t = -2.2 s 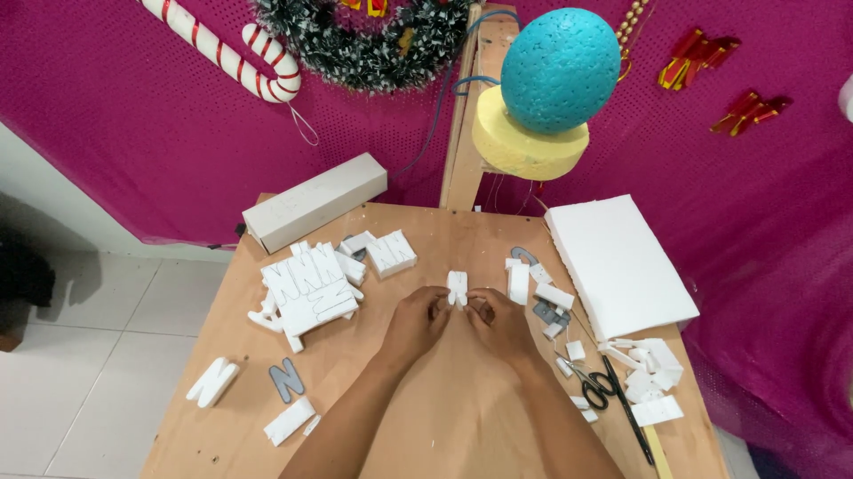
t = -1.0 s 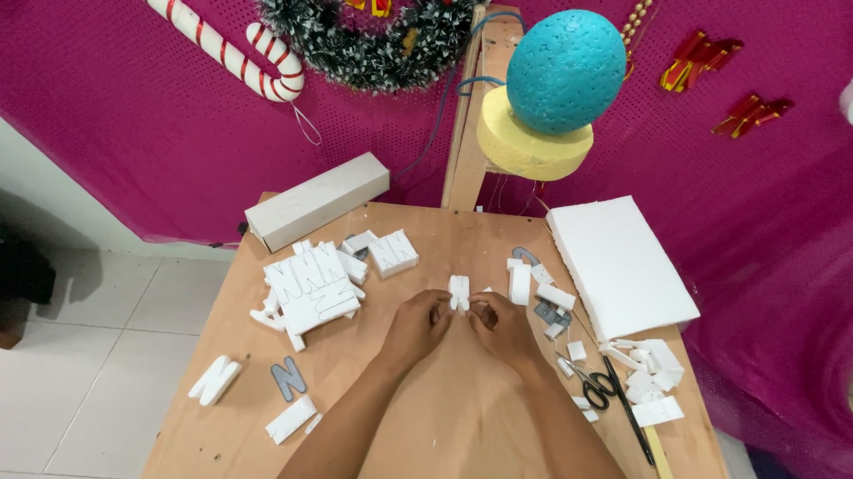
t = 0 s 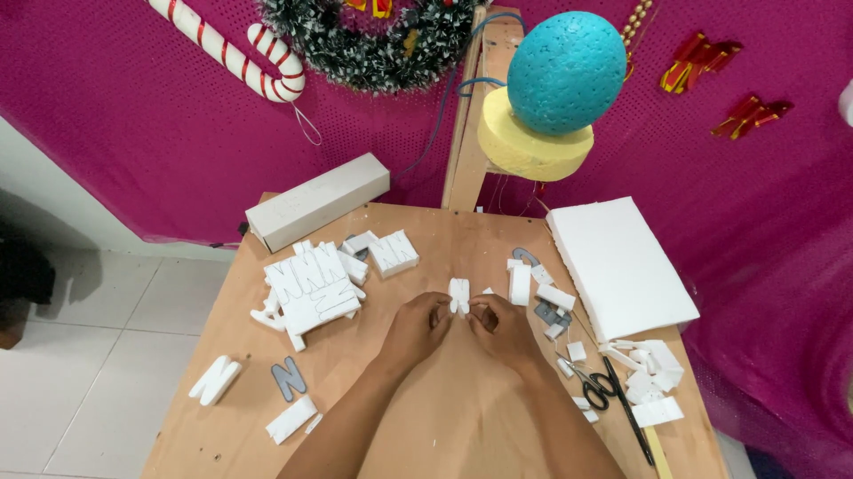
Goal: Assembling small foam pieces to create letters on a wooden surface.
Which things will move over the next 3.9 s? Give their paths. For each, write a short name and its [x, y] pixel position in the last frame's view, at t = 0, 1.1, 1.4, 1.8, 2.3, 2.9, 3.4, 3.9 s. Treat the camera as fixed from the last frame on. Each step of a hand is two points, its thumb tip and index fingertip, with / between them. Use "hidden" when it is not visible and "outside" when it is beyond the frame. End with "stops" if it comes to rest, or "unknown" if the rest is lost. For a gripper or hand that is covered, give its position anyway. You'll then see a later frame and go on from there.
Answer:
white foam letter N: [458, 295] [457, 300] [453, 308] [447, 330] [462, 327] [463, 338] [464, 337] [471, 334]
small white foam offcut: hidden hidden hidden hidden [434, 321] [440, 321] [488, 327] hidden
left hand: [446, 321]/[447, 303] [443, 326]/[444, 309] [447, 330]/[443, 318] [421, 308]/[413, 327] [438, 331]/[434, 311] [435, 334]/[436, 318] [467, 352]/[460, 329] [460, 356]/[464, 321]
right hand: [469, 319]/[471, 305] [472, 325]/[467, 309] [468, 333]/[466, 315] [454, 351]/[460, 323] [474, 339]/[470, 314] [475, 338]/[470, 302] [491, 325]/[491, 323] [495, 325]/[490, 303]

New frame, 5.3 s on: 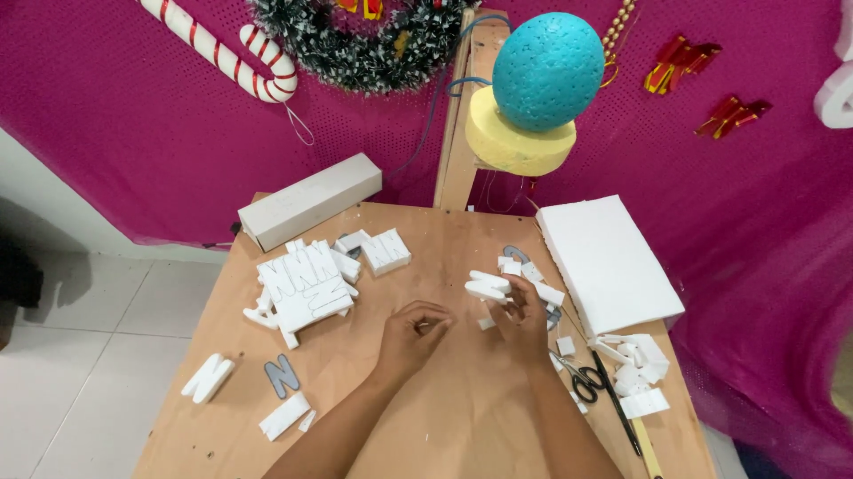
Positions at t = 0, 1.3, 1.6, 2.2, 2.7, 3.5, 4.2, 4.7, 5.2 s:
white foam letter N: [488, 287] [509, 331] [503, 332] [509, 269] [472, 236] [458, 257] stops
left hand: [450, 324]/[449, 315] [467, 362]/[471, 360] [455, 349]/[473, 326] [416, 302]/[424, 284] [420, 277]/[427, 251] [433, 255]/[443, 239] [441, 249]/[451, 240] [445, 254]/[446, 242] [443, 258]/[447, 245]
right hand: [489, 303]/[504, 277] [523, 331]/[502, 314] [519, 336]/[493, 318] [502, 277]/[516, 262] [472, 235]/[485, 220] [465, 255]/[467, 240] [467, 255]/[463, 242] stops

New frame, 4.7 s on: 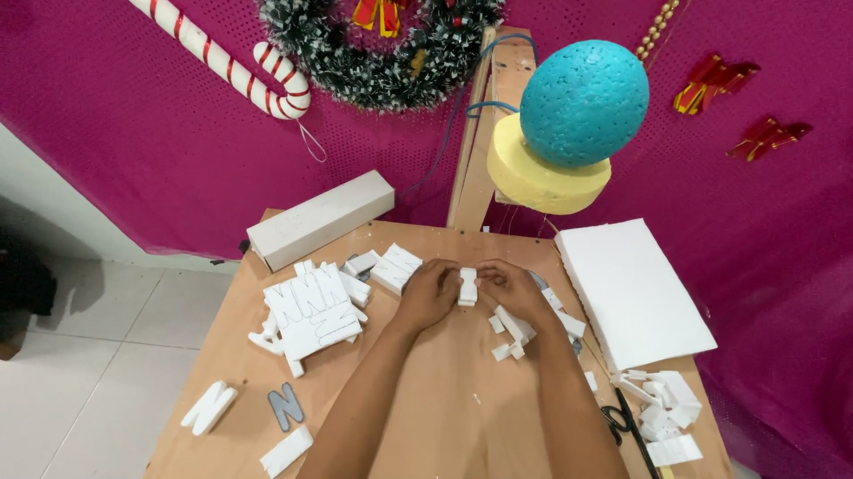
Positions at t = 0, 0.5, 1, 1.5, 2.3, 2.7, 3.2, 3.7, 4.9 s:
left hand: [458, 279]/[460, 266] [457, 284]/[461, 270] [456, 285]/[461, 274] [455, 284]/[461, 275] [454, 285]/[461, 277] [454, 284]/[460, 277] [456, 286]/[458, 280] stops

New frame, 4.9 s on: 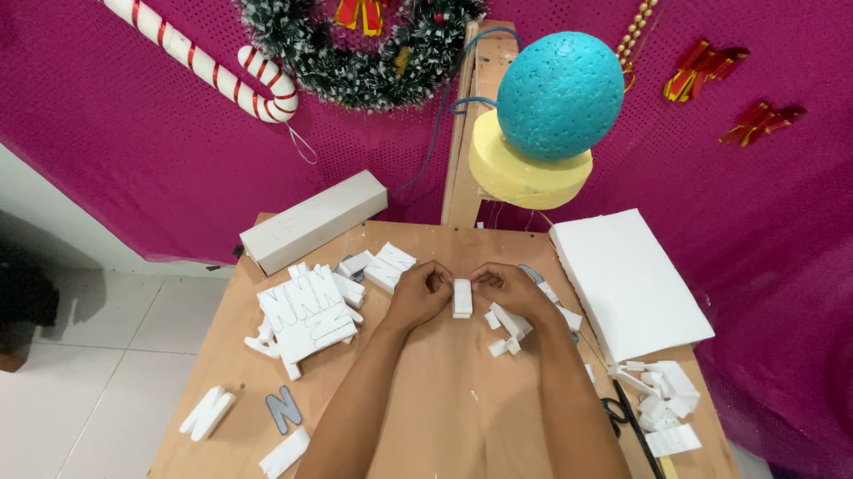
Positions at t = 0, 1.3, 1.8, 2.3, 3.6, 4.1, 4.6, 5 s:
white foam letter N: [462, 298] [462, 304] [461, 305] [461, 307] [460, 311] stops
right hand: [473, 289]/[464, 277] [478, 290]/[466, 284] [479, 292]/[466, 286] [477, 293]/[465, 289] [480, 294]/[467, 293] stops

